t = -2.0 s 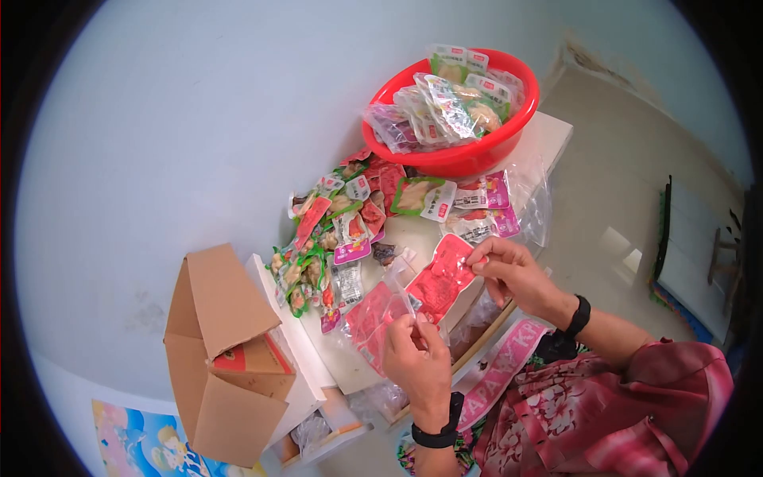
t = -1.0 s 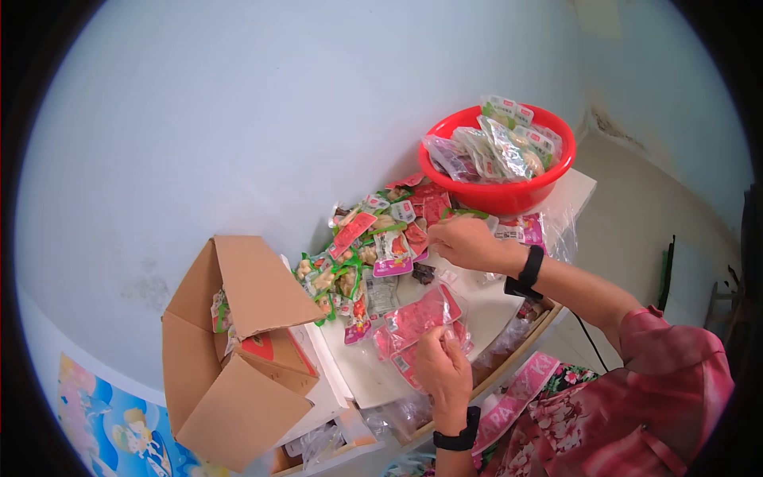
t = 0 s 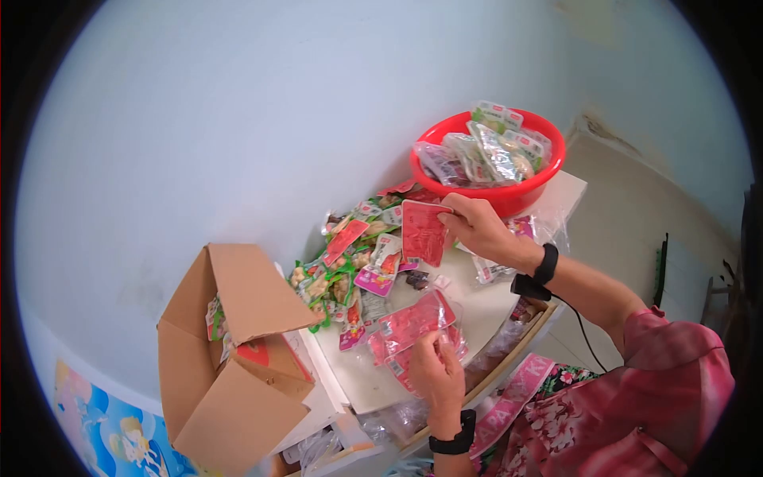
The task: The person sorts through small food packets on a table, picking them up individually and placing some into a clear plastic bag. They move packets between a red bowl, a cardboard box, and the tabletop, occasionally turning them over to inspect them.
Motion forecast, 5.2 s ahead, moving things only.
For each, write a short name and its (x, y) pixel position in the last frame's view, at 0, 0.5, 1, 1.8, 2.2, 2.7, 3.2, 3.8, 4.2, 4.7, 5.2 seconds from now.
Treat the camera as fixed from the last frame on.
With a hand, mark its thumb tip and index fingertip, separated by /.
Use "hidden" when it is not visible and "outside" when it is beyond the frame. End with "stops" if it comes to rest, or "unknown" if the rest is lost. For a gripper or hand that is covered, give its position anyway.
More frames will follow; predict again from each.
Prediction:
clear zip bag of red packets: (412, 330) (422, 325) (430, 325) (452, 332) (434, 332) (414, 348) (410, 345) (391, 323) (406, 322) (406, 325) (400, 331)
red snack packet: (424, 231) (494, 283) (446, 328) (456, 344) (450, 338) (437, 347) hidden hidden hidden hidden hidden
left hand: (444, 340)/(440, 335) (450, 335)/(445, 340) (471, 325)/(466, 327) (435, 307)/(420, 286) (390, 307)/(389, 304) (347, 380)/(346, 361) (431, 376)/(403, 355) (419, 358)/(393, 346) (434, 354)/(399, 333) (433, 352)/(397, 333) (421, 352)/(391, 343)
right hand: (442, 218)/(442, 219) (527, 270)/(518, 272) (475, 332)/(470, 338) (489, 333)/(495, 317) (477, 312)/(481, 303) (428, 296)/(424, 292) (433, 279)/(431, 271) (455, 287)/(440, 245) (456, 335)/(426, 305) (453, 334)/(431, 316) (443, 325)/(429, 302)

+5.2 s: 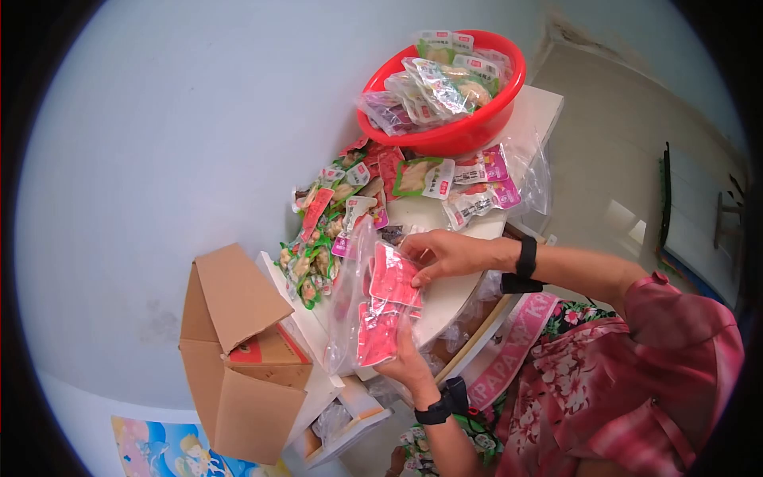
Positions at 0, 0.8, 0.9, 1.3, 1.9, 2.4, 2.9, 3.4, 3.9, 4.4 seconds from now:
clear zip bag of red packets: (374, 301) (413, 243) (410, 253) (392, 303) (373, 286) (377, 303) (361, 325) (361, 323) (368, 300) (363, 302)
left hand: (400, 317)/(370, 312) (484, 303)/(437, 288) (469, 313)/(426, 301) (414, 330)/(352, 323) (405, 313)/(379, 302) (424, 334)/(415, 328) (396, 354)/(369, 327) (399, 340)/(375, 324) (395, 315)/(364, 304) (386, 317)/(365, 308)
right hand: (415, 287)/(399, 263) (440, 279)/(429, 258) (435, 275)/(421, 256) (415, 280)/(397, 274) (441, 305)/(406, 241) (440, 294)/(413, 267) (426, 322)/(404, 297) (412, 314)/(392, 285) (410, 293)/(377, 238) (358, 255)/(360, 255)

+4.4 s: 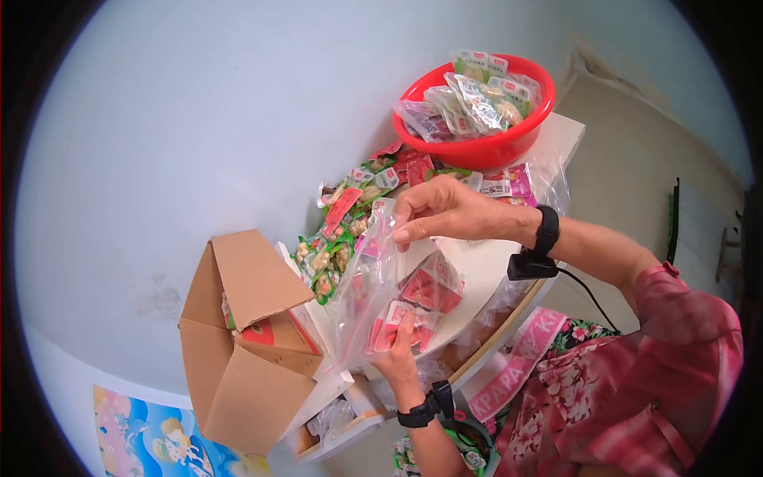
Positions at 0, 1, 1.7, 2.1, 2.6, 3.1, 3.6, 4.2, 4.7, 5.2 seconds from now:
clear zip bag of red packets: (391, 292) (378, 286) (398, 282) (418, 278) (405, 266) (403, 276) (399, 266) (400, 265) (427, 287) (438, 287)
left hand: (408, 313)/(387, 302) (312, 315)/(319, 294) (319, 305)/(312, 294) (374, 236)/(362, 230) (309, 324)/(307, 319) (384, 313)/(381, 299) (360, 303)/(369, 294) (365, 307)/(348, 292) (380, 303)/(326, 282) (428, 293)/(411, 295)
right hand: (400, 241)/(399, 242) (366, 215)/(373, 221) (383, 214)/(379, 213) (386, 215)/(379, 210) (398, 191)/(398, 194) (409, 186)/(400, 192) (422, 235)/(411, 242) (421, 229)/(437, 241) (437, 252)/(454, 244) (444, 246)/(451, 246)

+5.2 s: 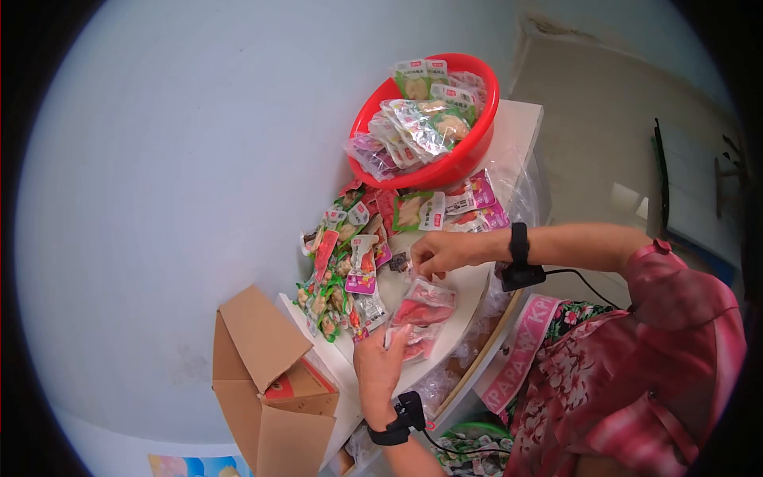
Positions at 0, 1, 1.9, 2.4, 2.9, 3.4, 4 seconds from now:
clear zip bag of red packets: (420, 316) (323, 123) (391, 102) stops
left hand: (409, 328)/(397, 329) (295, 127)/(307, 126) (370, 114)/(345, 111) (405, 351)/(400, 340) (419, 395)/(415, 386) (441, 382)/(436, 378) (443, 374)/(436, 371)
right hand: (417, 278)/(424, 275) (454, 302)/(452, 298) (457, 305)/(453, 299) (460, 303)/(453, 298) (455, 304)/(447, 302) (455, 303)/(446, 302) (513, 176)/(516, 158)

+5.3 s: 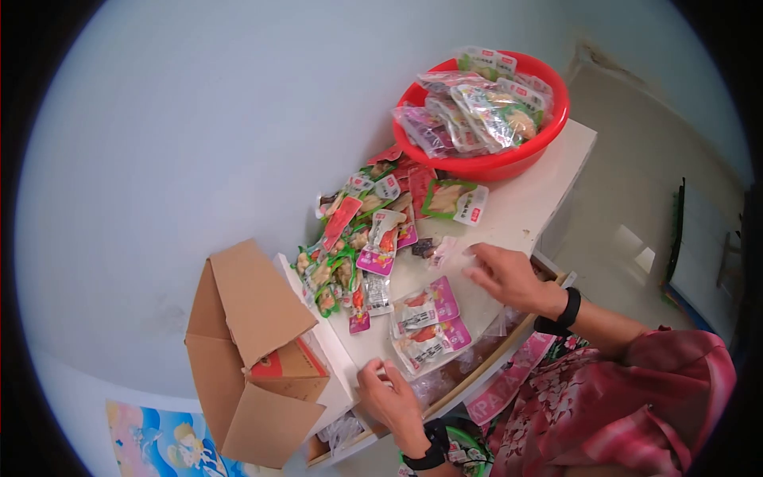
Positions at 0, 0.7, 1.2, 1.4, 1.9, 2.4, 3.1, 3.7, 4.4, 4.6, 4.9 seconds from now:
purple and white snack packet: (377, 293) (372, 286) (367, 298) (416, 320) (489, 318) (526, 313) (550, 248) (527, 267) (522, 281) (510, 303) (464, 302)
left hand: (390, 364)/(383, 363) (378, 302)/(367, 297) (363, 316)/(356, 300) (413, 342)/(398, 322) (486, 342)/(474, 330) (526, 342)/(518, 335) (507, 294)/(482, 298) (480, 308)/(485, 311) (474, 314)/(473, 314) (486, 312)/(483, 309) (494, 305)/(490, 302)
right hand: (468, 272)/(472, 257) (480, 263)/(478, 250) (489, 249)/(484, 239) (490, 269)/(484, 259) (490, 337)/(472, 317) (523, 332)/(510, 314) (571, 233)/(564, 236) (556, 263)/(549, 255) (546, 282)/(546, 272) (532, 302)/(530, 290) (494, 302)/(488, 294)

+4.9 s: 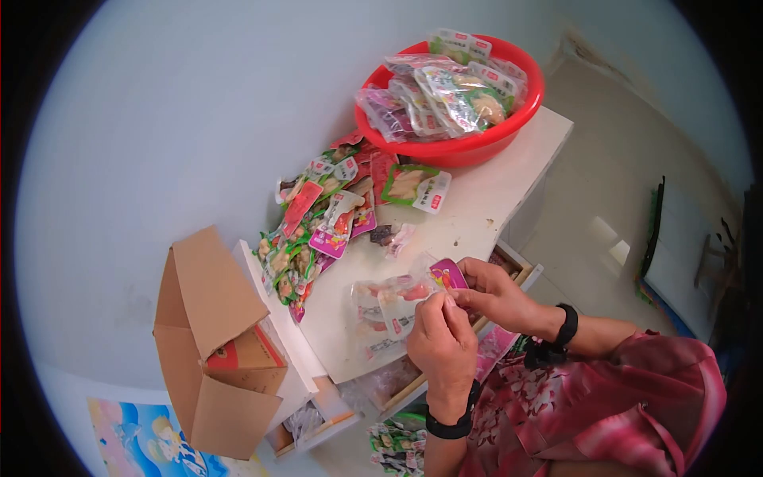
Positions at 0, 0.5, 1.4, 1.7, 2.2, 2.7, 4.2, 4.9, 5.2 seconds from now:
clear zip bag of purple packets: (391, 311) (377, 306) (404, 273) (399, 273) (389, 277) (391, 267) (406, 268) (404, 271) (397, 267)
purple and white snack packet: (420, 293) (384, 287) (381, 276) stops
left hand: (449, 299)/(445, 295) (451, 284)/(447, 276) (337, 247)/(326, 239) (304, 217)/(278, 209) (325, 233)/(301, 227) (293, 227)/(282, 220) (282, 290)/(281, 276) (365, 175)/(342, 158) (351, 192)/(335, 186)
right hand: (450, 295)/(445, 286) (412, 296)/(404, 272) (442, 233)/(439, 229) (442, 235)/(439, 232) (439, 240)/(436, 238) (440, 244)/(434, 241) stops

